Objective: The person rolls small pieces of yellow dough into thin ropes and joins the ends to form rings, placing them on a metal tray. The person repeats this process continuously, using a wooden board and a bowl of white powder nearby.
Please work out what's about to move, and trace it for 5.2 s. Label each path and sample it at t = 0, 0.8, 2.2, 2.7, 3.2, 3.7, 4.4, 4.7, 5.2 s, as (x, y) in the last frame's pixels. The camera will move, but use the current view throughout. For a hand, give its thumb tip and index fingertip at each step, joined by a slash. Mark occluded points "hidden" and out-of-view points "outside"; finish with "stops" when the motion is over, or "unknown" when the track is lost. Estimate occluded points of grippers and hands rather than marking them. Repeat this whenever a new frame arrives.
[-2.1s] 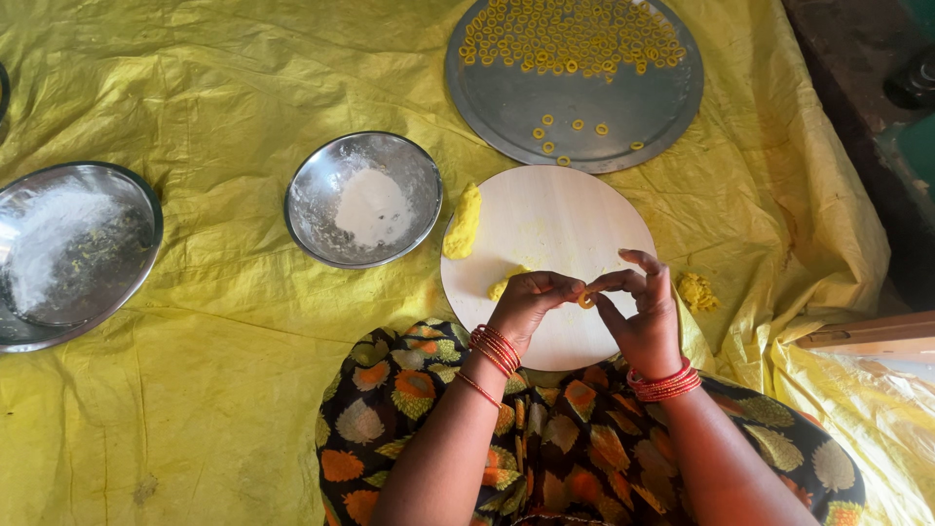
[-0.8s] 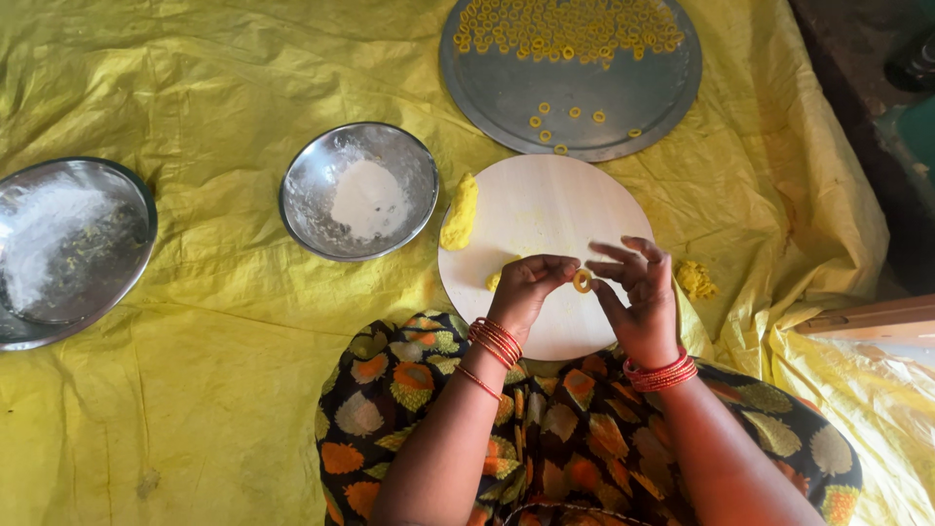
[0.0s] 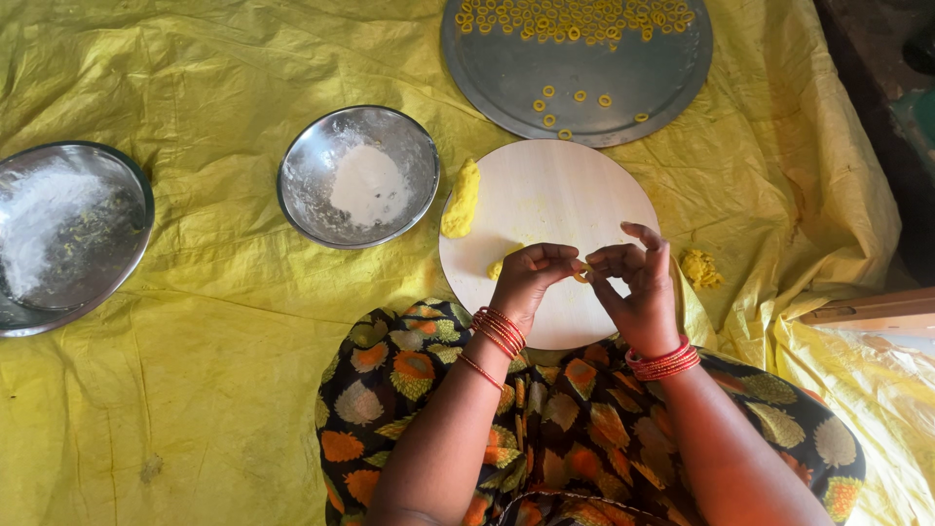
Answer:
yellow dough ring: (581, 273) (587, 277) (592, 265) (589, 271) (583, 263) (594, 262) (610, 261) (586, 266) (627, 200)
left hand: (573, 264)/(575, 255) (582, 274)/(582, 260) (578, 255)/(582, 251) (581, 268)/(581, 269) (574, 258)/(573, 248) (674, 311)/(663, 261) (810, 367)/(815, 312) (738, 367)/(741, 325) (540, 260)/(536, 248)
right hand: (592, 279)/(623, 231) (597, 273)/(620, 228) (602, 265)/(632, 222) (597, 269)/(625, 223) (603, 262)/(614, 232) (635, 241)/(623, 236) (606, 272)/(601, 238) (587, 263)/(579, 252) (590, 188)/(572, 171)

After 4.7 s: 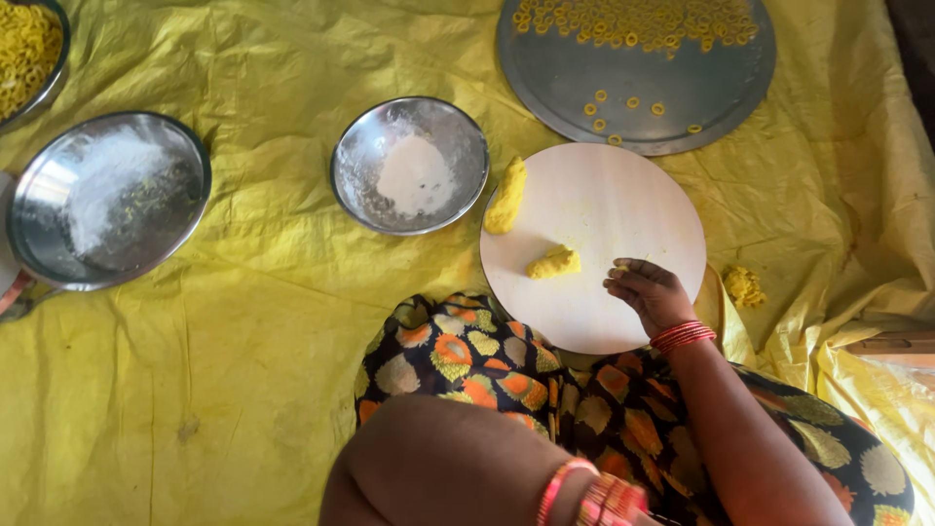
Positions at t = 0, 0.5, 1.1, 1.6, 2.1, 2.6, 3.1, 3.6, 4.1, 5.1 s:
yellow dough ring: (619, 270) (667, 204) (742, 99) stops
thin yellow dough rope: hidden hidden hidden hidden hidden hidden hidden (588, 264) (591, 264) (611, 281)
left hand: (782, 360)/(787, 320) (581, 254)/(576, 244) (560, 239)/(550, 227) (558, 245)/(552, 240) (555, 262)/(542, 258) (563, 319)/(553, 269) (559, 292)/(549, 263) (560, 289)/(548, 262) (559, 292)/(548, 262) (513, 229)/(546, 185)
right hand: (620, 267)/(613, 256) (631, 192)/(613, 175) (644, 284)/(641, 267) (615, 309)/(620, 286) (602, 287)/(605, 270) (576, 277)/(568, 252) (580, 252)/(582, 246) (580, 260)/(584, 247) (588, 257)/(587, 249) (565, 357)/(571, 291)

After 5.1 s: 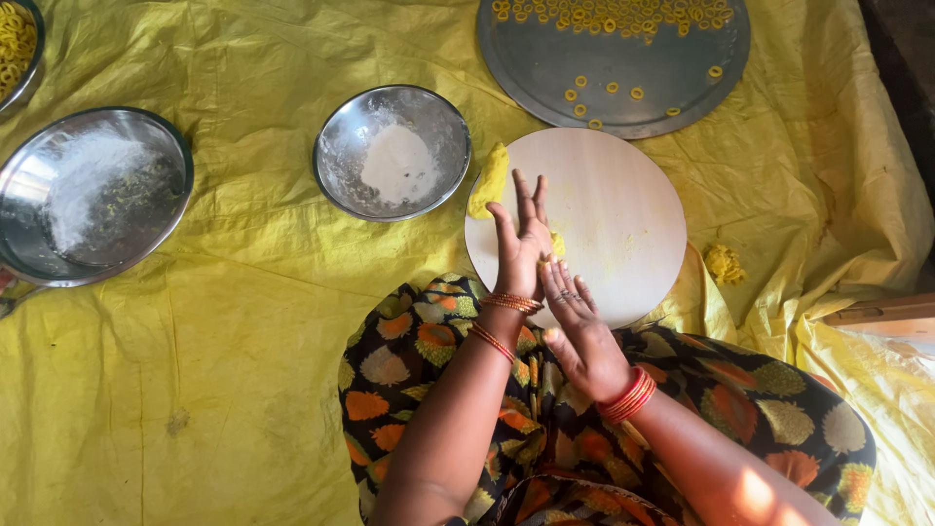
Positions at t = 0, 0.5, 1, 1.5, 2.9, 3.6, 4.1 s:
thin yellow dough rope: (587, 258) (600, 268) (533, 277) (532, 288) (547, 281) (550, 276) (539, 265)
left hand: (488, 208)/(522, 165) (555, 255)/(588, 205) (472, 241)/(494, 185) (472, 243)/(490, 189) (497, 236)/(543, 203) (478, 228)/(548, 190) (470, 231)/(531, 191)
right hand: (541, 331)/(547, 268) (603, 280)/(618, 209) (542, 362)/(545, 276) (542, 370)/(546, 277) (542, 326)/(561, 244) (561, 285)/(565, 241) (534, 348)/(578, 266)

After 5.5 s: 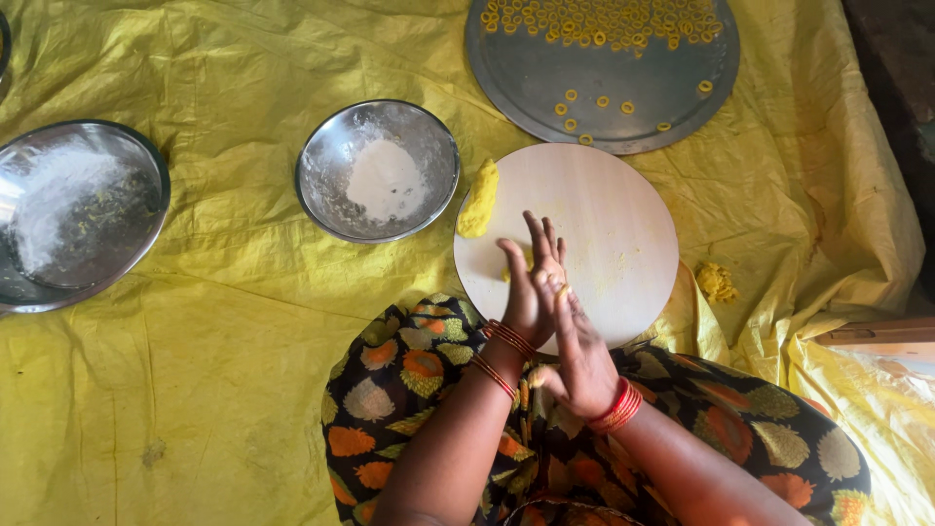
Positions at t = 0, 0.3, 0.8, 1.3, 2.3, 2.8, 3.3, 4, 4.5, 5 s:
thin yellow dough rope: (555, 281) (549, 282) (539, 285) (529, 288) (519, 283) (537, 284) (545, 288) (535, 295) (547, 277) (560, 274)
left hand: (495, 245)/(531, 208) (478, 248)/(514, 213) (475, 251)/(522, 212) (450, 232)/(510, 185) (441, 238)/(495, 194) (481, 242)/(548, 206) (501, 246)/(570, 215) (469, 229)/(536, 192) (469, 233)/(546, 197) (496, 243)/(561, 213)
right hand: (534, 378)/(562, 288) (524, 391)/(542, 294) (519, 386)/(536, 292) (549, 398)/(580, 296) (571, 378)/(605, 282) (535, 361)/(565, 261) (532, 354)/(563, 258) (571, 303)/(568, 277) (576, 293)/(573, 266) (548, 342)/(590, 251)

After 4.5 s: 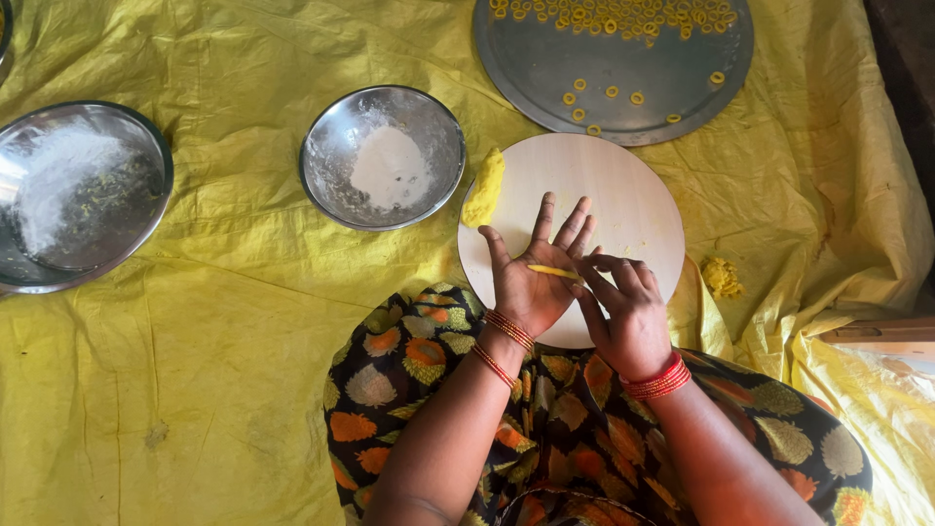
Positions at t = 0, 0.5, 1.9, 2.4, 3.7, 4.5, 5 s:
thin yellow dough rope: (554, 272) (567, 269) (547, 268) (545, 275) (537, 272) (520, 277) (550, 278)
left hand: (475, 226)/(554, 190) (503, 236)/(569, 207) (478, 236)/(539, 197) (486, 240)/(543, 207) (477, 239)/(545, 198) (456, 238)/(518, 195) (477, 235)/(538, 192)
right hand: (583, 289)/(580, 261) (554, 337)/(598, 246) (534, 345)/(584, 252) (527, 354)/(569, 257) (536, 360)/(569, 265) (543, 361)/(572, 263) (535, 382)/(565, 282)

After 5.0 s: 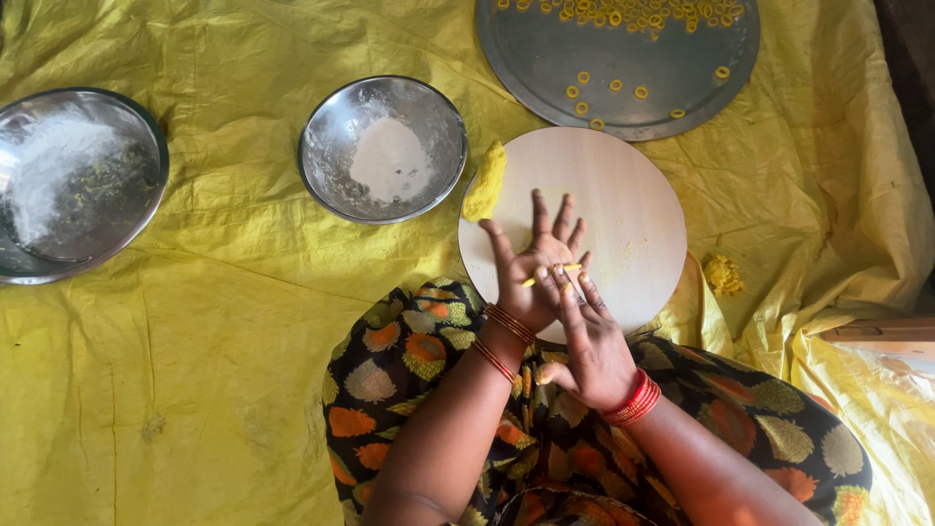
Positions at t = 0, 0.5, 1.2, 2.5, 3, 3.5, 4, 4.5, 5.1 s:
thin yellow dough rope: (552, 273) (547, 271) (539, 279) (531, 275) (545, 274) (527, 276) (522, 277) (543, 277) (544, 281)
left hand: (479, 230)/(541, 187) (473, 224)/(533, 185) (458, 217)/(521, 172) (456, 219)/(527, 170) (464, 232)/(524, 185) (460, 225)/(521, 182) (458, 230)/(515, 184) (497, 230)/(554, 193) (509, 235)/(565, 203)
right hand: (536, 378)/(567, 278) (528, 387)/(552, 287) (543, 391)/(572, 287) (568, 365)/(604, 267) (522, 385)/(541, 284) (559, 371)/(601, 270) (526, 374)/(548, 276) (529, 356)/(557, 260) (527, 345)/(553, 257)

